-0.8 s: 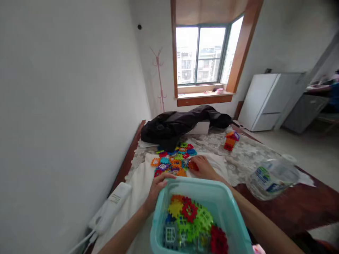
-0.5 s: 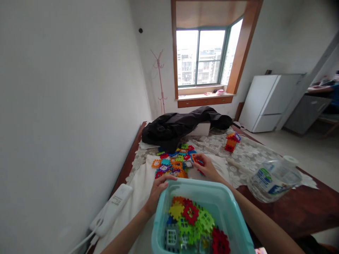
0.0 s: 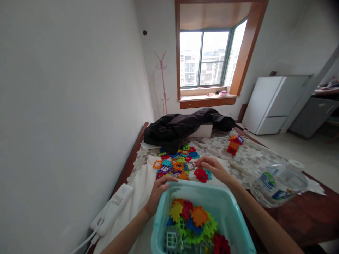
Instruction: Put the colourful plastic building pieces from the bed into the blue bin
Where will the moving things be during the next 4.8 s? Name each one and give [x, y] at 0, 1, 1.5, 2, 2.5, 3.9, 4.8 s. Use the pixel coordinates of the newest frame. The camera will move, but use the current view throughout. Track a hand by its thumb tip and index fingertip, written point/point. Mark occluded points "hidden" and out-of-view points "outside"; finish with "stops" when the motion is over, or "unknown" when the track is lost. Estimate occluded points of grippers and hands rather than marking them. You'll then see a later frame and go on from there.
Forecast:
red building piece: [201, 174] [201, 173] [205, 178] [202, 241] stops
turquoise and green building pieces: hidden hidden hidden [205, 172] [206, 166] [202, 169] [187, 217]
right hand: [202, 166]/[198, 168] [201, 177]/[201, 175] [218, 181]/[202, 172] [205, 179]/[201, 170] [206, 169]/[205, 163] [200, 173]/[197, 170] [193, 174]/[189, 171]

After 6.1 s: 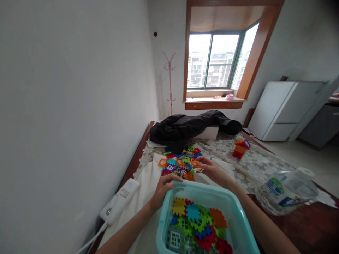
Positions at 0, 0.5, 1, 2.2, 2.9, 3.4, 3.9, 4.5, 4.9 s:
light blue plastic bin: [203, 222] [204, 223] [205, 223] [202, 221] [203, 228] [204, 230] [204, 230] [204, 231] [205, 233]
grey window piece with orange pieces: [199, 169] [204, 171] [205, 165] [199, 180] [207, 176] [201, 181] [200, 176] [190, 177] [197, 170]
left hand: [175, 183]/[181, 182] [175, 182]/[181, 182] [175, 183]/[182, 182] [174, 188]/[178, 188] [175, 188]/[180, 189] stops
right hand: [200, 165]/[198, 161] [203, 161]/[199, 164] [205, 165]/[202, 160] [197, 187]/[195, 180] [203, 181]/[202, 175] [200, 189]/[197, 182] [196, 182]/[196, 178] [188, 183]/[188, 176] [195, 173]/[195, 170]

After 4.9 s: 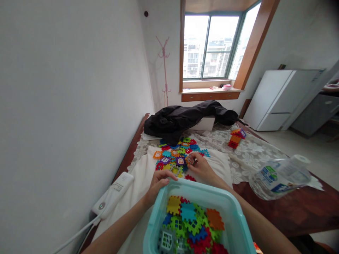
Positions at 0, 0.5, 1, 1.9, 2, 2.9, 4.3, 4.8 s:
light blue plastic bin: [198, 222] [198, 211] [196, 209] [198, 211] [198, 212] [198, 213] stops
grey window piece with orange pieces: [192, 161] [190, 187] [173, 208] stops
purple window piece: [181, 162] [181, 162] [183, 161] [199, 206] stops
green window piece bunch: hidden hidden hidden [184, 167] [184, 166] [184, 228] stops
grey building piece: hidden hidden hidden hidden hidden [184, 164] [188, 203] [188, 203]
green and blue building pieces: hidden hidden hidden hidden hidden hidden [183, 151] [186, 160]
right hand: [189, 164]/[190, 160] [203, 197]/[189, 181] [181, 166]/[181, 161] [186, 174]/[179, 166] [187, 172]/[182, 164] [193, 161]/[189, 164] [187, 161]/[185, 150] [186, 164]/[183, 159]

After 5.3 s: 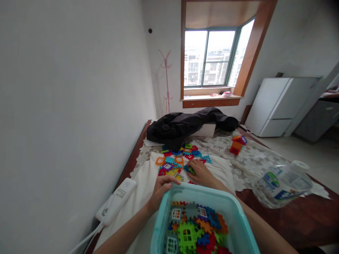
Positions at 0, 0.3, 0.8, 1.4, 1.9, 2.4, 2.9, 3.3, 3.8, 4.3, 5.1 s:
green and blue building pieces: [190, 169] [191, 171] [195, 170] [191, 167] [195, 193] [191, 208] stops
blue building piece: hidden hidden [196, 153] [196, 153] [197, 155] [198, 157] [197, 156] [176, 203] stops
right hand: [188, 172]/[186, 167] [191, 174]/[186, 168] [193, 175]/[192, 168] [189, 169]/[191, 167] [195, 160]/[192, 157] [197, 161]/[197, 158] [203, 160]/[197, 155] [190, 163]/[187, 157] [191, 164]/[189, 157] [192, 163]/[190, 155] [195, 162]/[194, 155]

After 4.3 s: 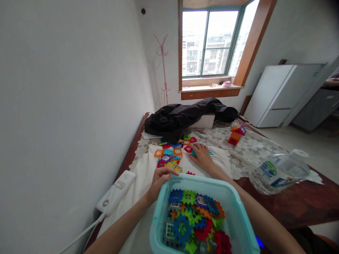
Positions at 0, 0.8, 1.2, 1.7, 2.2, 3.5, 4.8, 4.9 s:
light blue plastic bin: [200, 217] [198, 210] [198, 207] [197, 201] [198, 205] [201, 213] [193, 228] [192, 229]
red and turquoise building pieces: [189, 150] [192, 147] [178, 201] stops
left hand: [171, 176]/[177, 176] [170, 175]/[176, 176] [170, 175]/[175, 176] [167, 178]/[173, 179] [170, 178]/[175, 178] [172, 177]/[177, 177] [171, 209]/[195, 200] [172, 210]/[195, 202]
right hand: [190, 154]/[189, 147] [193, 153]/[192, 147] [192, 157]/[184, 158] [165, 178]/[157, 173] [188, 166]/[184, 157] [194, 159]/[190, 156] [192, 157]/[190, 153] [191, 159]/[187, 153]

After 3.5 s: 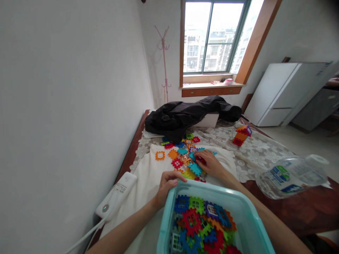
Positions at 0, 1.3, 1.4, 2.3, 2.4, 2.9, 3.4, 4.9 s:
light blue plastic bin: [210, 222] [201, 238] [201, 239] [195, 234] [195, 234] [198, 237] [198, 238] [200, 242]
red and turquoise building pieces: [200, 160] [197, 156] [196, 157] [205, 186] [200, 214] [194, 233] stops
green and purple window pieces: hidden [185, 181] [185, 181] [185, 181] [185, 181] [187, 183] [187, 186] [216, 251]
yellow window piece bunch: hidden [194, 190] [194, 190] [194, 190] [194, 190] hidden hidden [195, 168]
left hand: [177, 181]/[182, 181] [178, 216]/[202, 205] [178, 217]/[202, 208] [182, 207]/[195, 206] [183, 207]/[194, 206] [182, 212]/[198, 208] [183, 211]/[196, 207] [182, 212]/[200, 205]
right hand: [197, 160]/[193, 157] [195, 158]/[194, 154] [195, 160]/[191, 154] [218, 202]/[195, 178] [220, 219]/[187, 187] [184, 191]/[184, 181] [196, 193]/[187, 186] [192, 170]/[189, 165]

